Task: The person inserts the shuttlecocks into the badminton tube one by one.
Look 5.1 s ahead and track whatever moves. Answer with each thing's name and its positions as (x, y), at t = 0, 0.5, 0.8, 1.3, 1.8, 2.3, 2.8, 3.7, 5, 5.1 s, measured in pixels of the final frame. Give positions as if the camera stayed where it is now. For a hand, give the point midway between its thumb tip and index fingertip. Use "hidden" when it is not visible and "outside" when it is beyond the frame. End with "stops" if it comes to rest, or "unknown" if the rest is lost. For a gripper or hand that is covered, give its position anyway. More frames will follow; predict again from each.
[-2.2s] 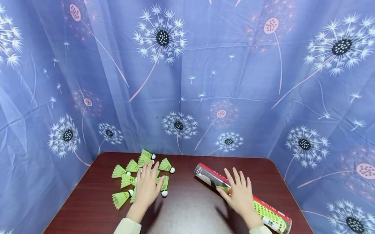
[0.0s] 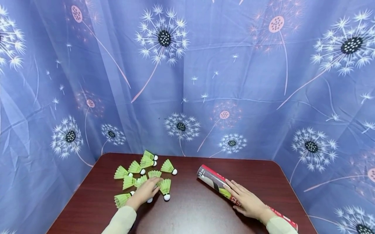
red and grey badminton tube: (245, 200) (245, 200) (244, 200) (239, 199) (238, 199) (236, 199) (233, 200) (230, 200) stops
yellow-green shuttlecock: (166, 189) (165, 191) (165, 188) (167, 185) (166, 179) (168, 176) (177, 174) (180, 175) hidden hidden
left hand: (164, 183) (163, 186) (161, 188) (161, 187) (159, 182) (162, 179) (173, 177) (179, 180) stops
right hand: (232, 196) (232, 197) (232, 196) (227, 197) (225, 197) (223, 198) (220, 200) stops

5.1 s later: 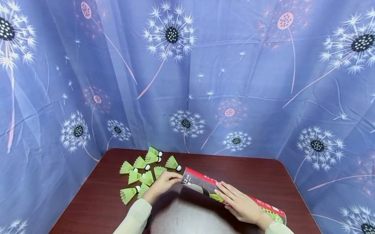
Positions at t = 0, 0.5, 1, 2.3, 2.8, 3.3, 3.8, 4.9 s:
yellow-green shuttlecock: (144, 191) (144, 191) (144, 191) (149, 180) (165, 170) (175, 170) (178, 170) (178, 172)
left hand: (184, 180) (168, 167) (146, 177) (147, 181) (161, 171) (173, 171) (177, 173) (181, 177)

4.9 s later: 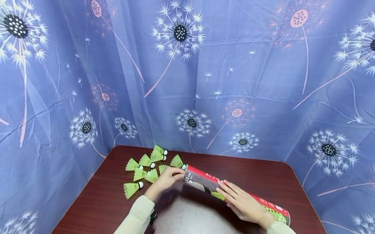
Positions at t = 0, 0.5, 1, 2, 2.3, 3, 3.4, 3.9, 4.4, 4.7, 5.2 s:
yellow-green shuttlecock: (132, 189) (132, 189) (132, 189) (132, 189) (132, 189) (133, 190) (132, 191) (138, 182) (160, 170) (173, 169) (182, 173)
left hand: (186, 176) (186, 177) (185, 176) (127, 178) (127, 185) (128, 189) (128, 189) (132, 181) (153, 169) (167, 168) (178, 172)

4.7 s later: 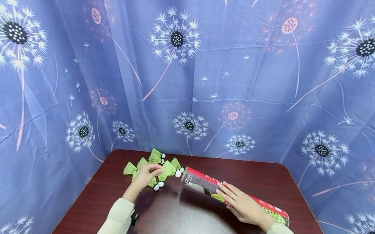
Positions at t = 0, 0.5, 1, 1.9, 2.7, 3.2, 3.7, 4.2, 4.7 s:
yellow-green shuttlecock: (171, 170) (179, 173) (181, 175) (181, 175) hidden hidden hidden hidden hidden
yellow-green shuttlecock: (153, 183) (153, 183) (153, 183) (153, 183) (153, 183) (153, 183) (152, 183) (154, 175) (171, 172)
left hand: (165, 170) (176, 174) (180, 176) (181, 178) (150, 172) (149, 177) (149, 180) (151, 176) (165, 173)

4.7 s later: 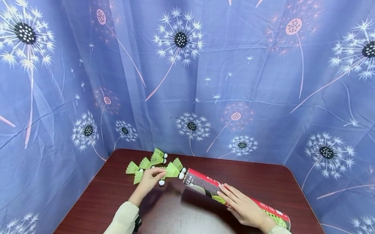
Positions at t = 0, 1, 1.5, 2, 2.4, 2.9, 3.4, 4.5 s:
yellow-green shuttlecock: (174, 172) (183, 175) (184, 176) hidden hidden hidden hidden hidden
left hand: (167, 173) (180, 178) (184, 181) (184, 182) (175, 173) (164, 167) (162, 169) (161, 176)

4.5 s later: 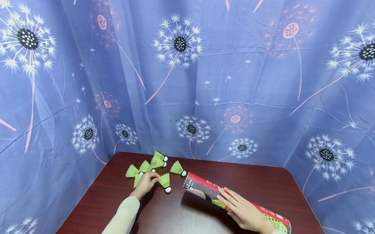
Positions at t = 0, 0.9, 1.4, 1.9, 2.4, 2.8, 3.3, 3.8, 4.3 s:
yellow-green shuttlecock: (165, 182) (177, 174) (184, 177) (183, 182) hidden hidden hidden hidden hidden
left hand: (161, 179) (172, 176) (180, 182) (183, 184) (185, 184) (179, 179) (170, 168) (173, 169) (175, 173)

